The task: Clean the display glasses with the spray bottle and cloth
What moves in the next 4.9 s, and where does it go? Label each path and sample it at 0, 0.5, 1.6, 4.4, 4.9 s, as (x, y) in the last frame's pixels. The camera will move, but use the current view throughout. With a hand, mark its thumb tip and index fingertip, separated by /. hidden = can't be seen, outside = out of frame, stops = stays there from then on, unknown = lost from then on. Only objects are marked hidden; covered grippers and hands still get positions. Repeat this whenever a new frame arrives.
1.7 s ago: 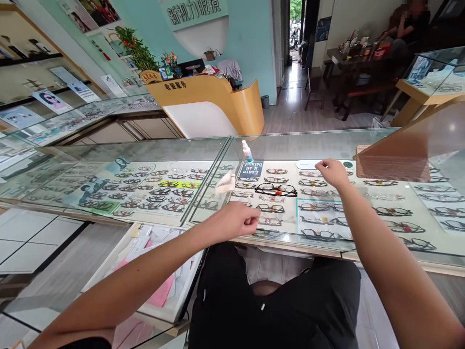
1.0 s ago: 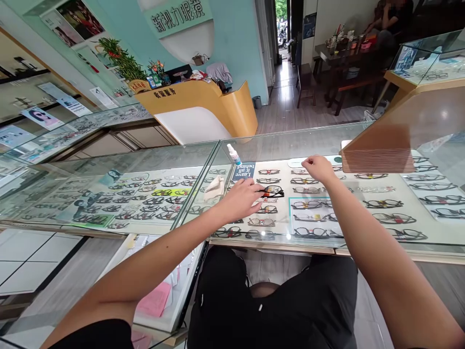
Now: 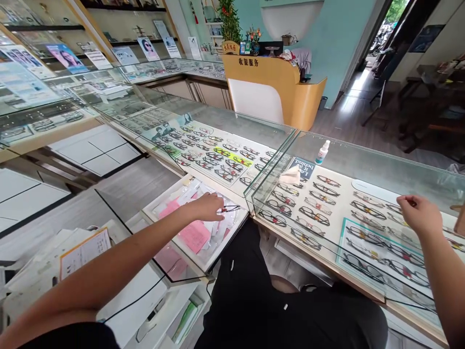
dark round glasses with orange tag: (227, 208) (235, 189) (231, 185) hidden (184, 185)
left hand: (225, 217)/(225, 212) (234, 205)/(242, 196) (232, 194)/(232, 193) unknown

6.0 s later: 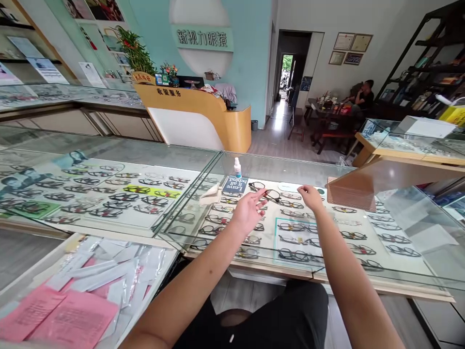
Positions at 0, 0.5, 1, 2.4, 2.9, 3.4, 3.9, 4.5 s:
dark round glasses with orange tag: (264, 192) (274, 199) (271, 200) stops
light thin-framed glasses with red tag: (147, 209) (147, 209) (147, 209) hidden hidden (60, 244) (224, 215) (237, 215)
left hand: (258, 194)/(266, 189) (269, 199)/(274, 192) (229, 224)/(223, 233) unknown
right hand: (299, 189)/(298, 193) (299, 189)/(297, 193) (300, 191)/(300, 193) (225, 245)/(222, 236) (223, 244)/(220, 236) (224, 242)/(222, 236) (233, 235)/(237, 232) (246, 228)/(247, 226)

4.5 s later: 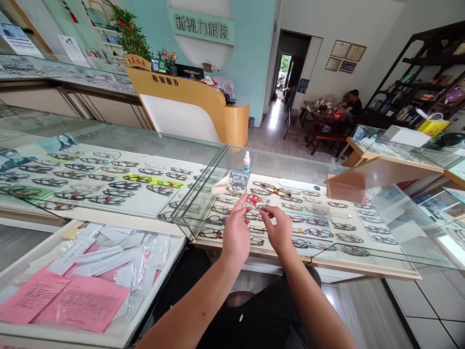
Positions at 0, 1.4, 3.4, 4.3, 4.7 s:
light thin-framed glasses with red tag: (254, 201) (281, 184) stops
black glasses with orange tag: (161, 190) (161, 190) (103, 209) (246, 196) (250, 195)
left hand: (244, 206)/(247, 193) (159, 217)/(156, 226) (131, 223)/(128, 209) (233, 205)/(243, 194) (239, 205)/(249, 195)
right hand: (262, 212)/(261, 211) (296, 184)/(298, 187) (264, 221)/(263, 223) (260, 217)/(261, 215) (263, 214)/(262, 214)

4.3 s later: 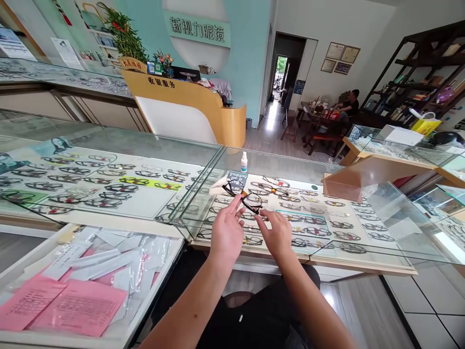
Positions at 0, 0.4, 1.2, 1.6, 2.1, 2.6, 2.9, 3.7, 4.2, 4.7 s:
black glasses with orange tag: (243, 195) (247, 194) (276, 173) stops
left hand: (230, 204)/(240, 193) (236, 204)/(246, 194) (209, 231)/(204, 220) (210, 230)/(203, 222) (210, 230)/(204, 223) (211, 231)/(201, 224) (211, 232)/(202, 223) (210, 232)/(202, 226) (209, 232)/(204, 224) (209, 231)/(204, 222)
right hand: (257, 215)/(259, 214) (260, 213)/(260, 213) (287, 174)/(290, 184) (289, 178)/(290, 179) (292, 177)/(291, 177) (285, 186)/(291, 189) (289, 183)/(293, 187) (275, 189)/(275, 190) stops

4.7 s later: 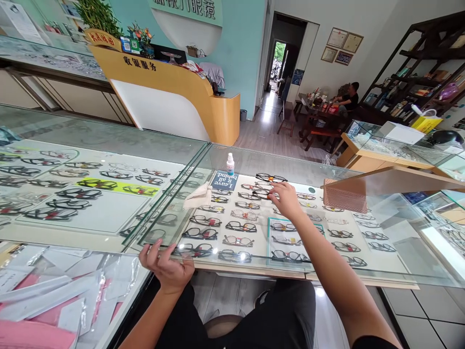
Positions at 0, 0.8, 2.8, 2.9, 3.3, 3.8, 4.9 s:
thin wire glasses with red tag: (139, 189) (139, 189) hidden outside (229, 144) (275, 167) (270, 173)
left hand: (186, 253)/(177, 246) (127, 256)/(124, 258) unknown
right hand: (270, 195)/(269, 196) (248, 217)/(248, 210) (238, 229)/(233, 223) (239, 228)/(233, 222) (240, 227)/(235, 223) (239, 228)/(233, 217) (241, 229)/(234, 221)

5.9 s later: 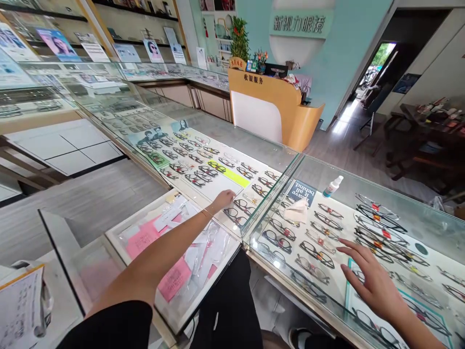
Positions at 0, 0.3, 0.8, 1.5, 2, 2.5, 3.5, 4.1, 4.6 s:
bunch of dark-framed glasses: (246, 171) (246, 171) (246, 171) (249, 169) (248, 169) (234, 191) (159, 206) (424, 233) (416, 198)
left hand: (237, 186)/(236, 187) (242, 173)/(242, 175) (247, 158)/(249, 162) (250, 157)/(252, 161) (244, 154)/(250, 159) (229, 174)/(233, 178) (127, 152)/(164, 170) (366, 145)/(369, 162) (435, 161)/(411, 171)
right hand: (341, 265)/(336, 248) (346, 268)/(340, 253) (352, 278)/(343, 257) (351, 276)/(343, 259) (347, 273)/(341, 255) (343, 263)/(338, 250) (347, 267)/(335, 251) (344, 266)/(336, 247) (344, 261)/(334, 247)

